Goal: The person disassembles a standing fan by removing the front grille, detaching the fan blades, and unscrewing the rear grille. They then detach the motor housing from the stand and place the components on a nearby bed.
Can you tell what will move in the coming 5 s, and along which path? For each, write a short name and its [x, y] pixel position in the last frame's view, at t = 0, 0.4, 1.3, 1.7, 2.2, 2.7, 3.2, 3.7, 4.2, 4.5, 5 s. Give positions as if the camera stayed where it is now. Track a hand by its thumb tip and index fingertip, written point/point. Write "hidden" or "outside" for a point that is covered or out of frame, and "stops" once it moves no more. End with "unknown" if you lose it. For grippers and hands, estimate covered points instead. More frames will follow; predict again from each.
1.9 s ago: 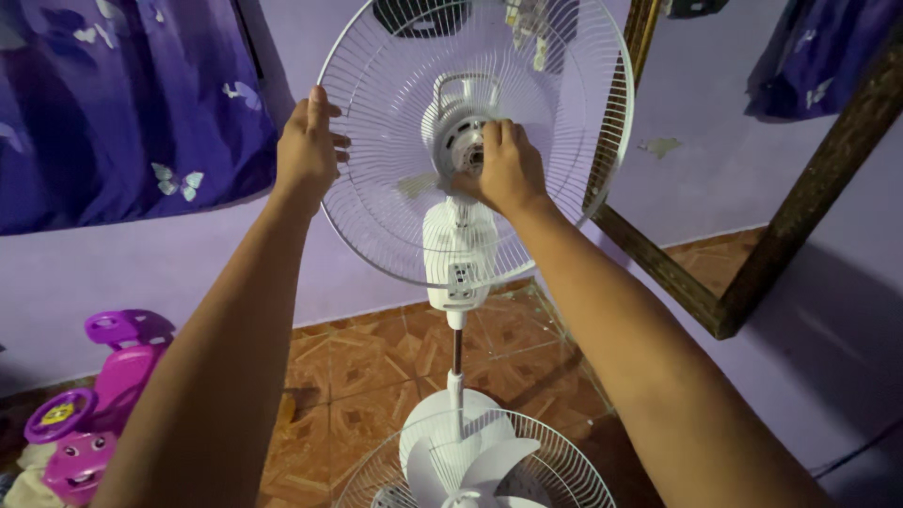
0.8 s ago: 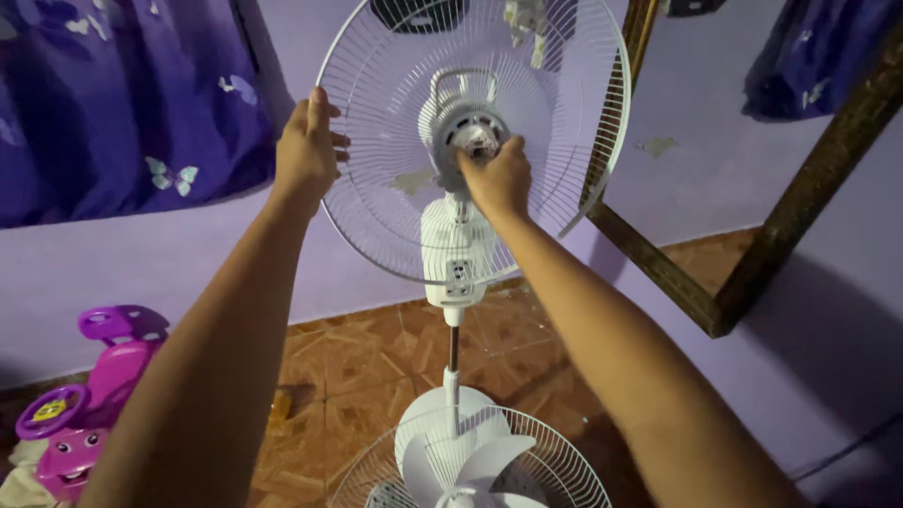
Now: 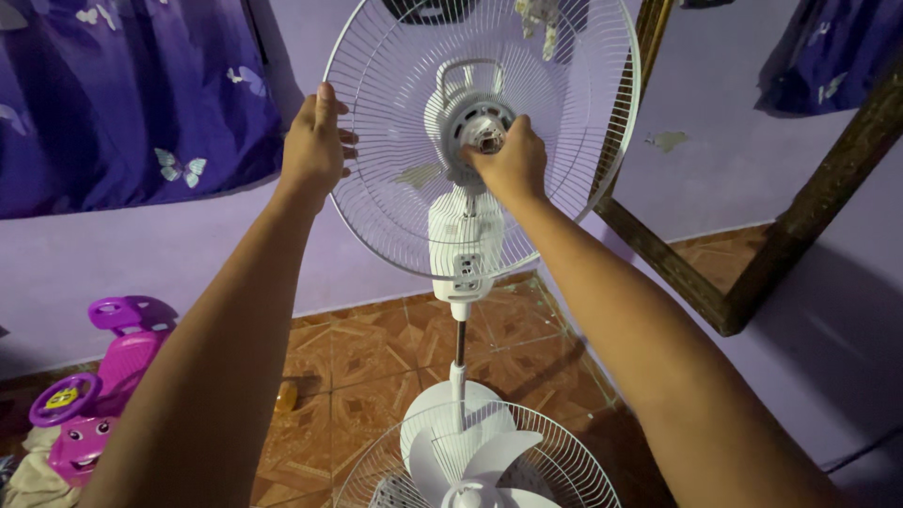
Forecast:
white plastic grille lock nut: [485, 135] [484, 148] [477, 140] [469, 133] [469, 132] [473, 136] stops
left hand: [324, 86]/[345, 113] [325, 88]/[347, 115] [315, 84]/[339, 103] [310, 79]/[334, 97] [305, 80]/[334, 99] [304, 82]/[331, 102] [307, 84]/[333, 103] stops
right hand: [462, 151]/[505, 132] [479, 172]/[496, 127] [483, 171]/[467, 149] [472, 168]/[469, 125] [473, 163]/[457, 134] [488, 171]/[466, 137] [473, 177]/[489, 120] [460, 174]/[484, 122] [462, 166]/[469, 122] [452, 168]/[485, 125] [456, 162]/[486, 123]

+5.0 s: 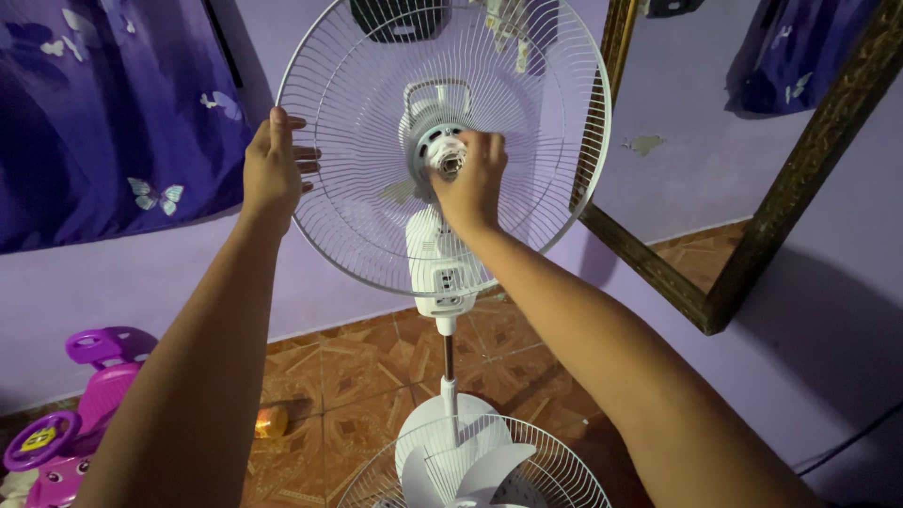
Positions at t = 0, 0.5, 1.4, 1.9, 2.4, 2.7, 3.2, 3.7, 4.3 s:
white rear fan grille with gray hub ring: [443, 145] [444, 145] [450, 149] [472, 139] stops
white plastic grille lock nut: [447, 155] [447, 157] [448, 154] [478, 151] [466, 141] [469, 153] [468, 151] [465, 147] [471, 152]
left hand: [274, 109]/[302, 127] [275, 107]/[304, 125] [278, 103]/[306, 121] [407, 149]/[371, 113] [451, 154]/[440, 134] [453, 160]/[438, 161] [438, 149]/[452, 165] [431, 149]/[452, 168] [451, 162]/[451, 164]
right hand: [430, 174]/[457, 135] [435, 182]/[447, 138] [453, 173]/[432, 150] [483, 174]/[492, 130] [482, 159]/[490, 140] [484, 162]/[491, 143] [479, 157]/[481, 133] [470, 164]/[460, 136] [485, 166]/[479, 133]

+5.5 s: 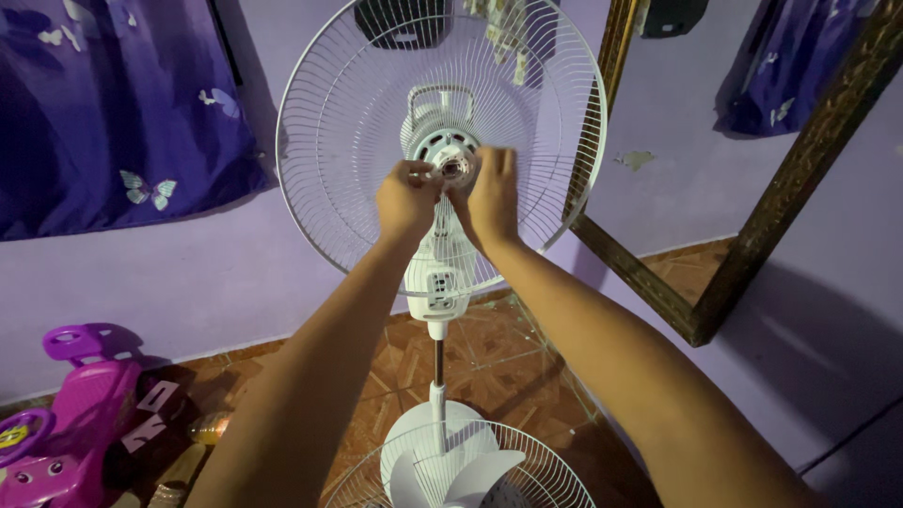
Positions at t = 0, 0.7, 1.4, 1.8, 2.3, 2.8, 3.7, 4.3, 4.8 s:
white plastic grille lock nut: [453, 167] [441, 178] [475, 230] outside [502, 505] [506, 491] outside outside outside
left hand: [439, 180]/[431, 171] [437, 191]/[429, 192] [448, 228]/[434, 216] [427, 359]/[418, 347] [483, 489]/[476, 476] outside/[485, 504] outside/[461, 496] outside/[463, 506] [451, 497]/[446, 484]
right hand: [453, 185]/[473, 150] [440, 194]/[440, 165] [473, 228]/[491, 216] [498, 352]/[505, 342] [502, 497]/[493, 469] [527, 494]/[516, 467] [499, 502]/[483, 479] [485, 495]/[485, 485] [502, 506]/[494, 491]

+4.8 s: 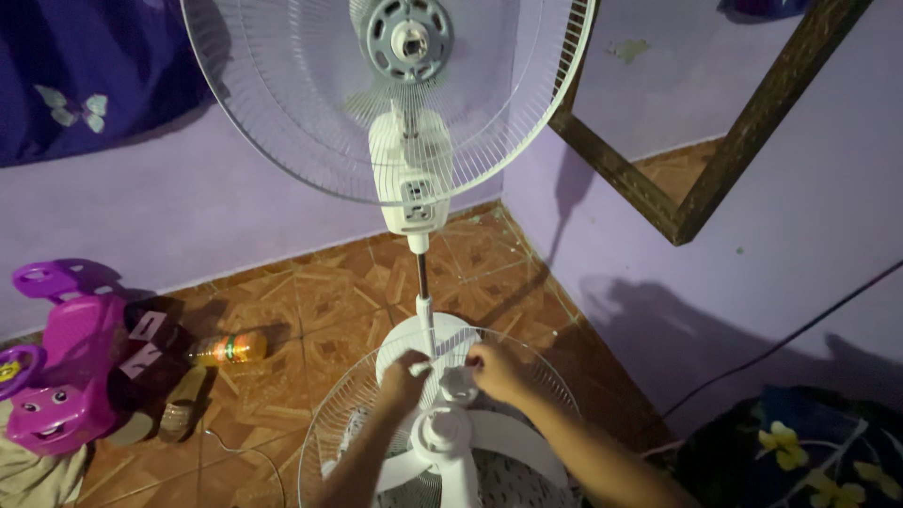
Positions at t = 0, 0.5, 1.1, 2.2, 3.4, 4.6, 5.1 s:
white rear fan grille with gray hub ring: [402, 54] [419, 40] [426, 46] [456, 295] outside outside outside
white plastic grille lock nut: [457, 382] [457, 382] [457, 382] [457, 382] [457, 382] [648, 500] hidden
white wire front fan grille: [442, 430] [442, 430] [442, 430] [442, 430] outside outside outside
white five-blade fan propeller: [440, 433] [440, 433] [440, 433] [440, 433] [440, 433] outside outside
left hand: [429, 365]/[424, 354] [311, 173]/[268, 164] [288, 128]/[270, 85] [266, 341]/[270, 318] outside [433, 421]/[439, 403] outside
right hand: [475, 369]/[468, 357] [520, 161]/[548, 144] [543, 104]/[559, 93] [628, 283]/[622, 282] outside outside unknown

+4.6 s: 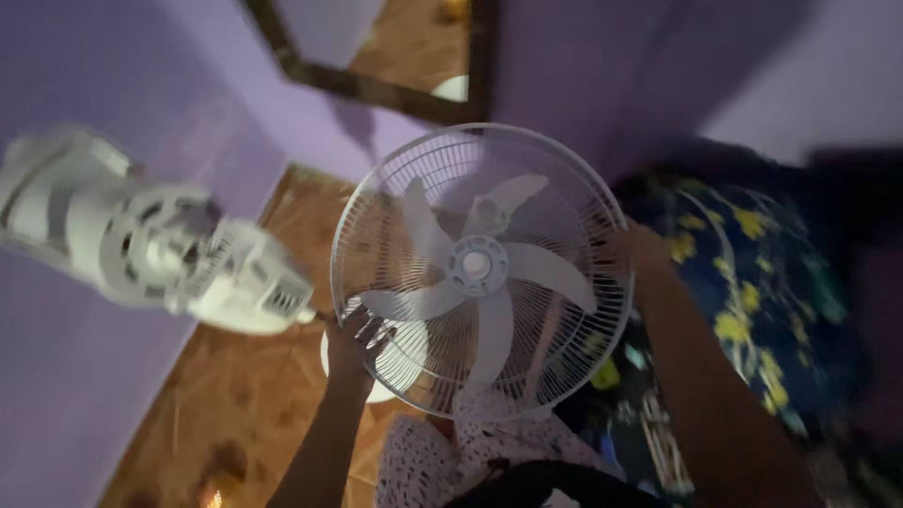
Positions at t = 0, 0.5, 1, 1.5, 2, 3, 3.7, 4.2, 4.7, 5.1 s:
white rear fan grille with gray hub ring: [480, 267] [706, 335] [834, 503] [823, 501] [855, 438] stops
white plastic grille lock nut: [487, 216] [766, 312] outside outside hidden hidden [877, 446] stops
white wire front fan grille: [480, 277] [700, 343] [817, 502] [805, 505] [849, 443] stops
white five-blade fan propeller: [477, 265] [720, 336] [854, 507] [829, 502] [848, 435] stops
white fan stand with motor housing: [254, 282] [254, 282] [254, 282] [254, 282] [254, 282] [433, 240] [562, 211] [604, 215] [616, 248] [614, 241]
left hand: [361, 317]/[354, 307] [590, 283]/[598, 275] [752, 375]/[771, 367] [771, 391]/[785, 384] [660, 389]/[661, 365] [442, 248]/[408, 222] [552, 224]/[542, 181] [590, 212]/[612, 176] [629, 235]/[649, 225] [623, 238]/[654, 237]
right hand: [612, 237]/[606, 221] outside outside outside outside [466, 227]/[462, 204] [580, 234]/[594, 209] [614, 231]/[640, 214] [635, 261]/[681, 266] [613, 255]/[652, 233]

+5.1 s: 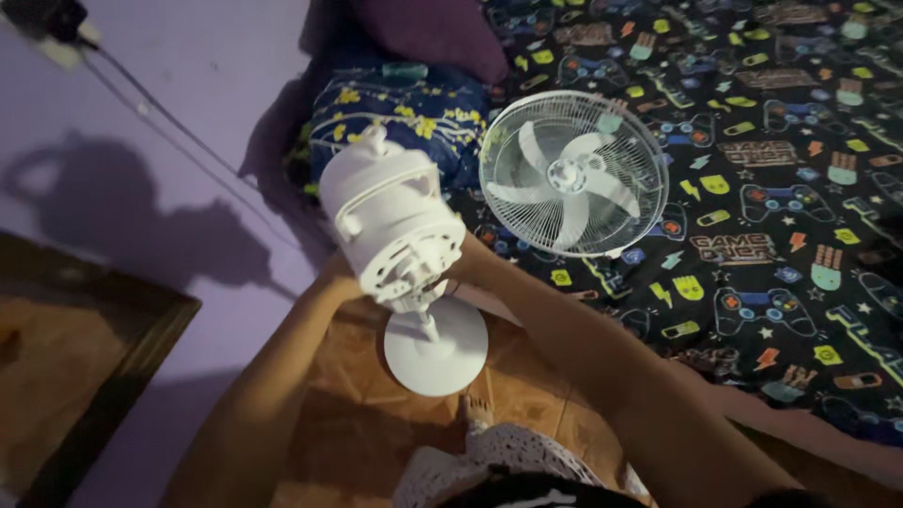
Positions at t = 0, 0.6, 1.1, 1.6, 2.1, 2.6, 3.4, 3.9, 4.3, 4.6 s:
white fan stand with motor housing: [413, 282] [372, 282] [366, 294] [387, 294] [392, 300] [368, 319] [394, 285] [406, 276] [415, 269] [404, 292]
left hand: [405, 267]/[411, 239] [368, 253]/[385, 227] [368, 262]/[370, 229] [382, 268]/[350, 238] [380, 267]/[360, 237] [362, 283]/[313, 190] [374, 311]/[333, 239] [406, 302]/[384, 270] [413, 304]/[391, 272] [405, 301]/[379, 272]
right hand: [416, 281]/[405, 239] [395, 267]/[386, 235] [376, 283]/[394, 256] [407, 276]/[407, 259] [421, 264]/[421, 245] [392, 269]/[400, 252] [425, 309]/[448, 270] [414, 299]/[436, 248] [442, 274]/[442, 246] [436, 273]/[429, 254]

